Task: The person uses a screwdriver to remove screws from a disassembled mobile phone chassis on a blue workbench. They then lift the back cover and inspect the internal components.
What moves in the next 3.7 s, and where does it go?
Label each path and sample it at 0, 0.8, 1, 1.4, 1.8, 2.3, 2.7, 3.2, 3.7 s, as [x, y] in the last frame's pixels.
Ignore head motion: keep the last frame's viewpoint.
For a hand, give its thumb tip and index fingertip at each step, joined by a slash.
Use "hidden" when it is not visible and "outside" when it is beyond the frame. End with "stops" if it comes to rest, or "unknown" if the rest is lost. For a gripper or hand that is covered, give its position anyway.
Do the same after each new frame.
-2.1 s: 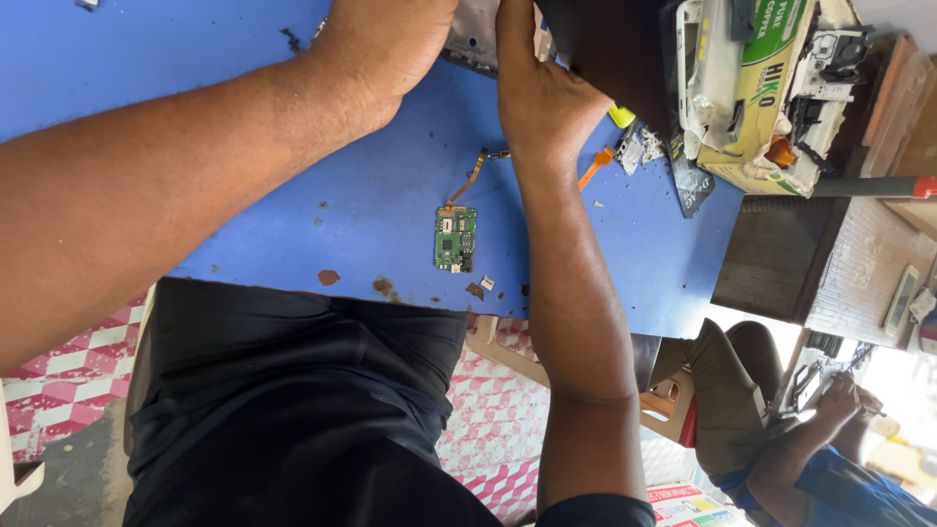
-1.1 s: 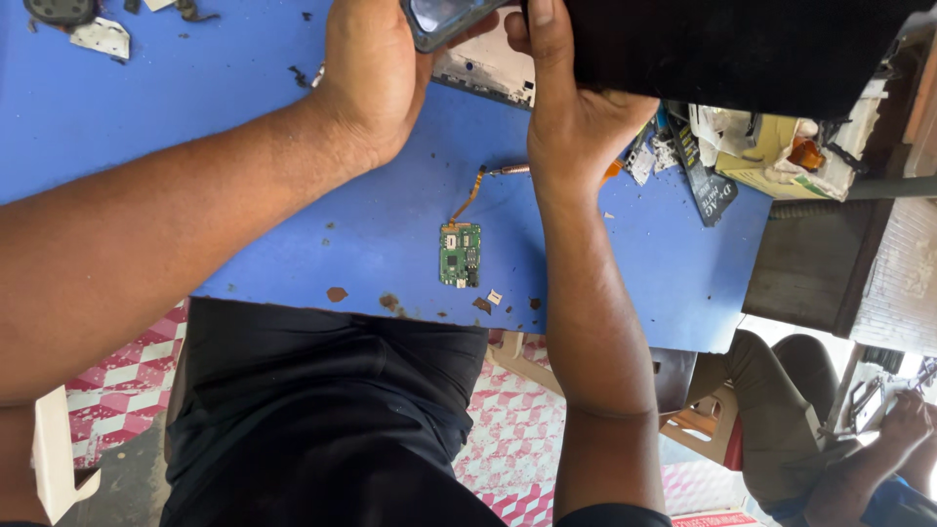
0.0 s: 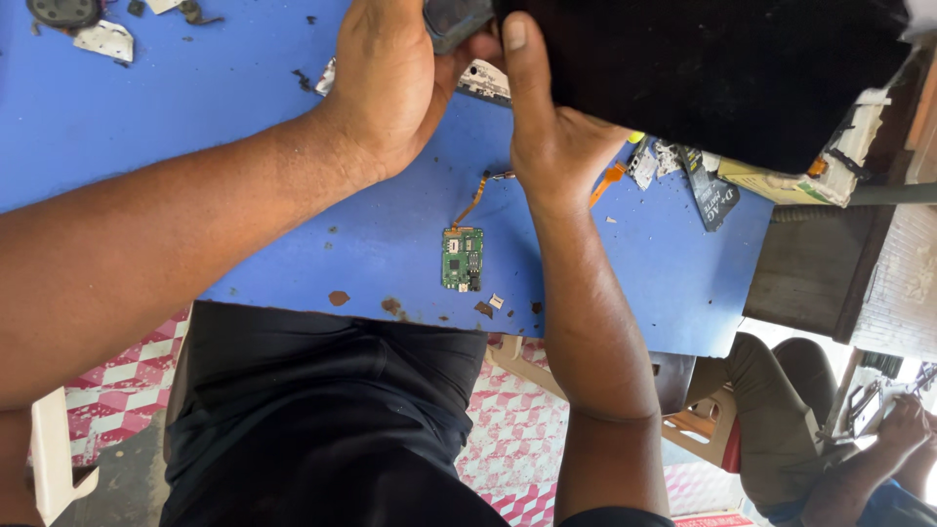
black flat display sheet: [710, 76] [649, 98] [721, 88] [725, 90] [713, 101] [707, 89] [675, 60] [660, 72] [687, 70]
left hand: outside outside outside/[485, 7] outside/[475, 9] outside outside/[492, 13] outside/[455, 21] outside/[462, 8] outside/[474, 21]
right hand: [520, 22]/[525, 6] [507, 32]/[507, 25] [541, 21]/[541, 8] [526, 27]/[528, 17] [540, 20]/[538, 9] [522, 20]/[525, 11] [490, 26]/[494, 24] [481, 30]/[491, 24] [501, 17]/[502, 19]

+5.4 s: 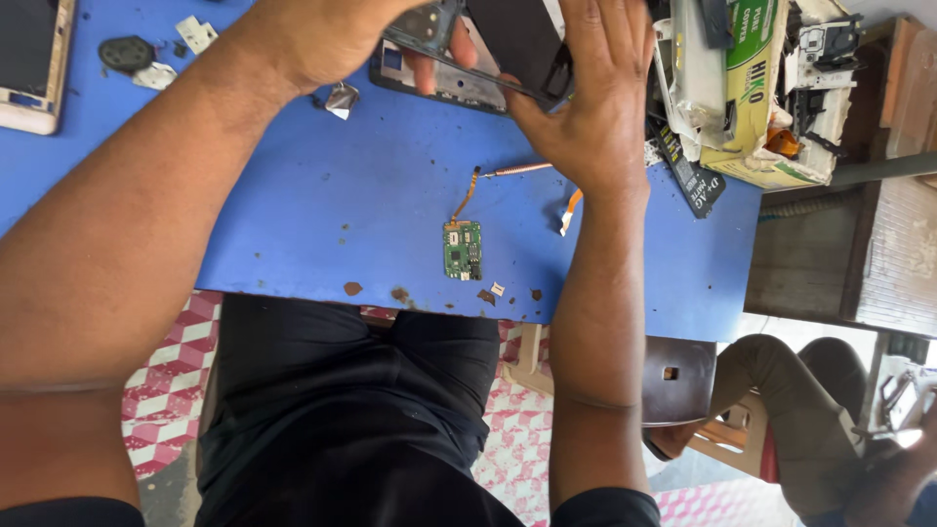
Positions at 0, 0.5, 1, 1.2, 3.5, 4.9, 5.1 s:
translucent blue phone back cover: [480, 51] [481, 27] outside outside outside outside outside
silver metal tablet frame with dark rim: [457, 70] [448, 59] outside outside [382, 12] stops
left hand: outside/[451, 28] [417, 72]/[379, 1] outside outside unknown
right hand: [519, 88]/outside [498, 116]/[488, 20] [492, 73]/outside [465, 76]/outside [687, 28]/outside [585, 27]/outside [570, 28]/outside

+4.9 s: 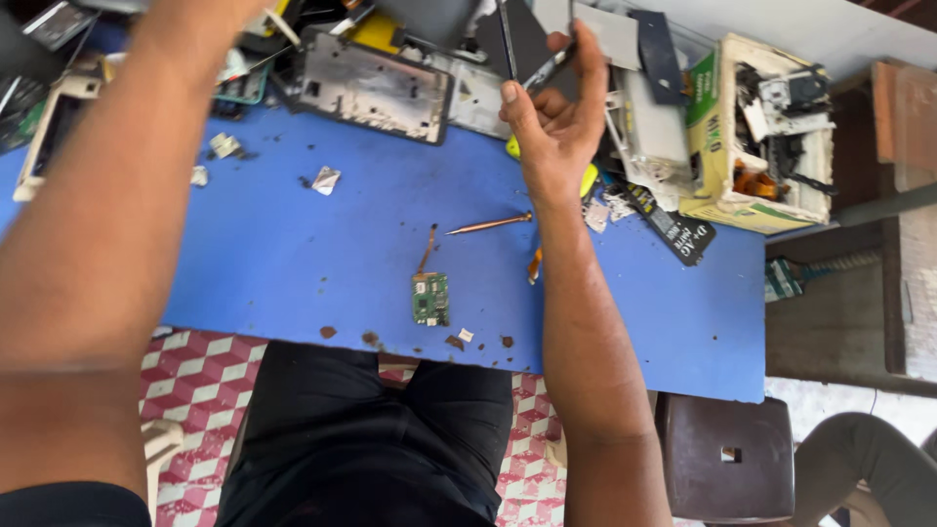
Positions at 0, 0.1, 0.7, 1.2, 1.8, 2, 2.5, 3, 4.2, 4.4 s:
translucent blue phone back cover: [534, 37] [505, 45] [413, 76] [377, 81] [385, 78] [402, 79] [401, 87] [392, 89] [392, 99] [389, 128]
black phone chassis: hidden hidden [363, 94] [379, 97] [386, 80] [402, 81] [402, 90] [390, 93] [391, 110] [387, 137]
right hand: [511, 90]/[582, 27] [501, 93]/[575, 33] [491, 94]/[479, 70] [474, 126]/[433, 98] [502, 87]/[502, 45] [491, 88]/[504, 57] [501, 93]/[500, 75] [487, 104]/[490, 78] [477, 113]/[482, 93] [467, 122]/[468, 93]

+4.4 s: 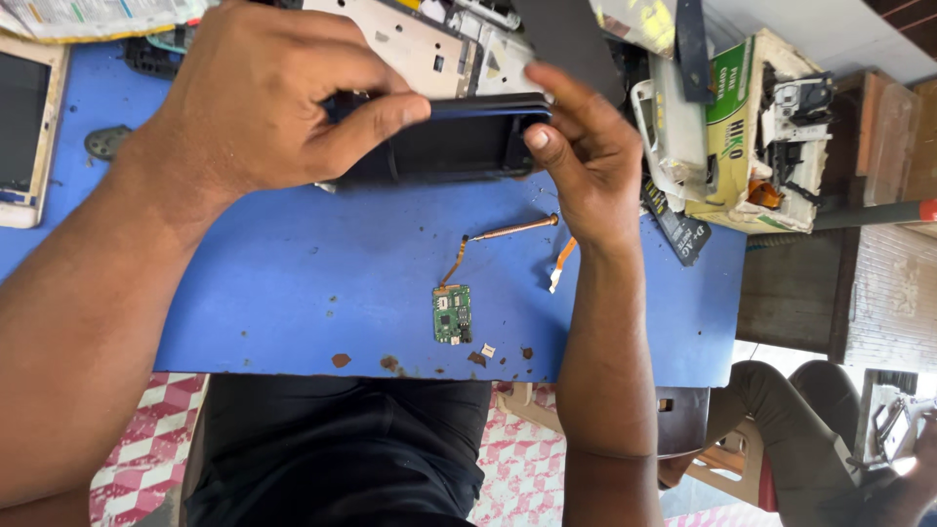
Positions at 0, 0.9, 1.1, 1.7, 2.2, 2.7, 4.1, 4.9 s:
translucent blue phone back cover: [439, 132] [413, 196] [420, 174] [443, 167] [409, 76] [403, 78] [415, 128] [414, 136]
black phone chassis: [436, 143] [413, 203] [420, 179] [442, 171] [405, 81] [401, 85] [415, 119] [413, 127]
left hand: [409, 118]/[401, 91] [448, 143]/[451, 118] [436, 115]/[448, 94] [448, 113]/[451, 81] outside/[355, 14] [376, 50]/[380, 14] [432, 154]/[418, 107] [446, 158]/[423, 117]
right hand: [531, 131]/[528, 86] [476, 135]/[489, 97] [494, 128]/[494, 89] [490, 131]/[491, 98] [457, 158]/[511, 67] [447, 166]/[503, 55] [482, 146]/[501, 100] [493, 141]/[495, 109]

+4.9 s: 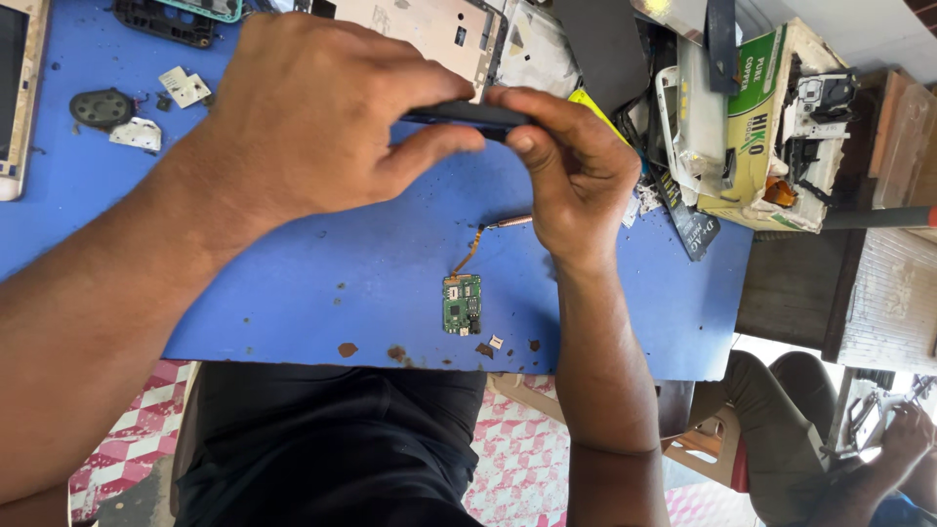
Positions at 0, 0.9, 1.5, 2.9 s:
translucent blue phone back cover: [432, 122] hidden hidden [461, 125]
black phone chassis: [432, 111] [477, 162] [492, 147] [463, 97]
left hand: [468, 148]/[444, 102] [493, 201]/[477, 138] [494, 170]/[477, 128] [495, 80]/[487, 46]
right hand: [515, 131]/[518, 96] [516, 198]/[514, 147] [504, 163]/[517, 134] [501, 158]/[544, 88]

